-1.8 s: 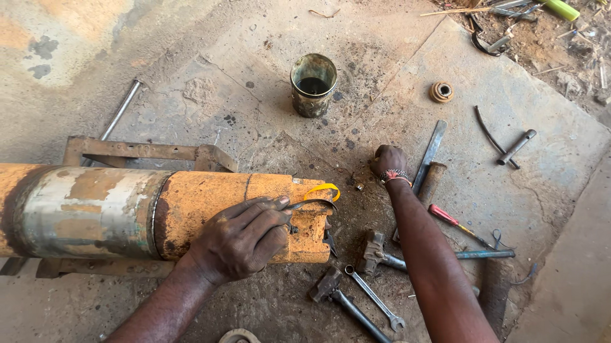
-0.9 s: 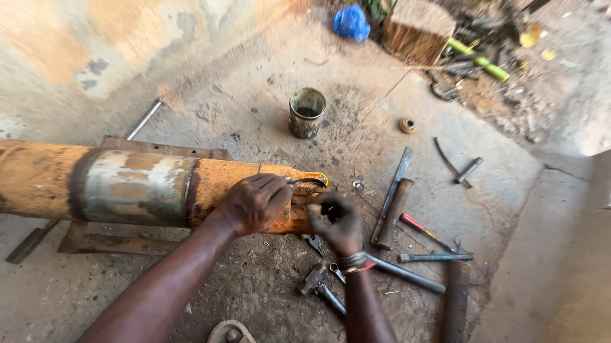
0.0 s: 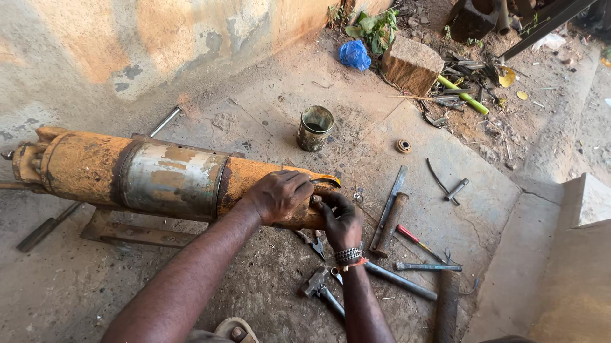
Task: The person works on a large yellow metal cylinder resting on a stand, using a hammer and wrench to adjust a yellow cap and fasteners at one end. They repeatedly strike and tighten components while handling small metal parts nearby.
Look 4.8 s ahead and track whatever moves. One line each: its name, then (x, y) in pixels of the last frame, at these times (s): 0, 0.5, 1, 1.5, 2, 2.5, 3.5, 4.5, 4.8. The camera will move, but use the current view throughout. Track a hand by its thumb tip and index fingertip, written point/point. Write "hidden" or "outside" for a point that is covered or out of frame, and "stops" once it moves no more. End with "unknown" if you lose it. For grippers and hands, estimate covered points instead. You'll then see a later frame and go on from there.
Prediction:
silver combination wrench: (338, 277) (338, 277) (338, 277) (338, 277) (338, 277) (338, 277) hidden (355, 191) (370, 218)
right hand: (317, 203)/(320, 194) (322, 197)/(324, 197) (321, 197)/(323, 197) (319, 198)/(321, 205) (319, 198)/(322, 202) (318, 195)/(323, 204) (345, 281)/(353, 282) (325, 187)/(322, 193) (348, 194)/(339, 199)

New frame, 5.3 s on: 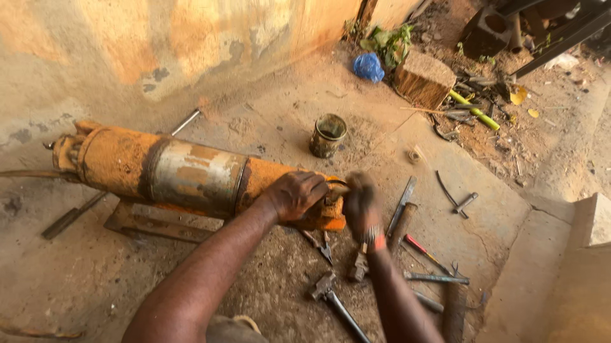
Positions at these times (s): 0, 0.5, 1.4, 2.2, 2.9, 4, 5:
silver combination wrench: (374, 171) (369, 160) (360, 162) (356, 206) (371, 175) (383, 229) (385, 220)
left hand: (320, 187)/(321, 186) (320, 188)/(321, 187) (317, 197)/(323, 183) (308, 193)/(318, 183) (312, 190)/(318, 184) (308, 194)/(317, 189) (305, 203)/(315, 189)
right hand: (354, 181)/(347, 185) (355, 178)/(350, 183) (344, 185)/(344, 184) (335, 200)/(334, 194) (347, 184)/(343, 181) (346, 202)/(345, 201) (352, 202)/(346, 201)

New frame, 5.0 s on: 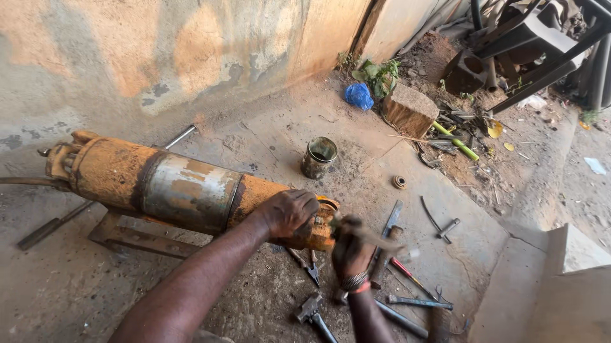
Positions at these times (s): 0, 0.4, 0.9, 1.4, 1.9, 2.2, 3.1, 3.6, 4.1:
silver combination wrench: (374, 239) (357, 195) (350, 172) (344, 177) (346, 177) (357, 241) (358, 212) (362, 194) (352, 196)
left hand: (297, 222)/(307, 208) (305, 207)/(308, 204) (306, 208)/(310, 204) (304, 205)/(308, 205) (300, 208)/(308, 203) (307, 208)/(311, 206) (304, 209)/(309, 204) (303, 202)/(308, 201) (296, 210)/(311, 201)
right hand: (343, 221)/(337, 221) (345, 202)/(340, 201) (337, 193)/(335, 197) (329, 195)/(330, 197) (332, 197)/(331, 192) (335, 234)/(331, 226) (345, 207)/(339, 208) (343, 197)/(336, 203) (329, 206)/(325, 203)

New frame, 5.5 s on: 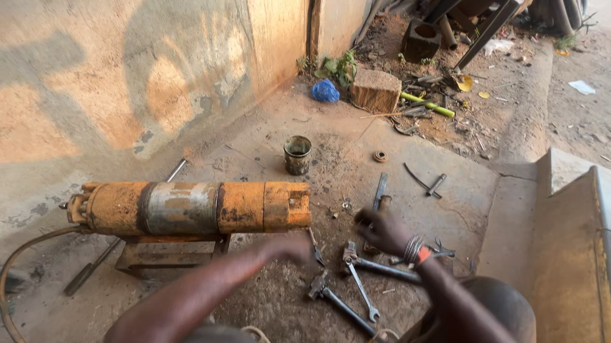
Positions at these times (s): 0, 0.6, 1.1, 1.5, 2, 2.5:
yellow and black strip: hidden (357, 285) (354, 265) stops
left hand: (309, 260)/(297, 257) (300, 200)/(285, 203) (297, 218)/(290, 222) (297, 221)/(312, 200) (292, 213)/(297, 176) (299, 211)/(300, 178)
right hand: (352, 229)/(355, 223) (326, 230)/(329, 244) (325, 229)/(329, 240) (323, 237)/(323, 231) (290, 239)/(295, 223) (300, 242)/(305, 236)

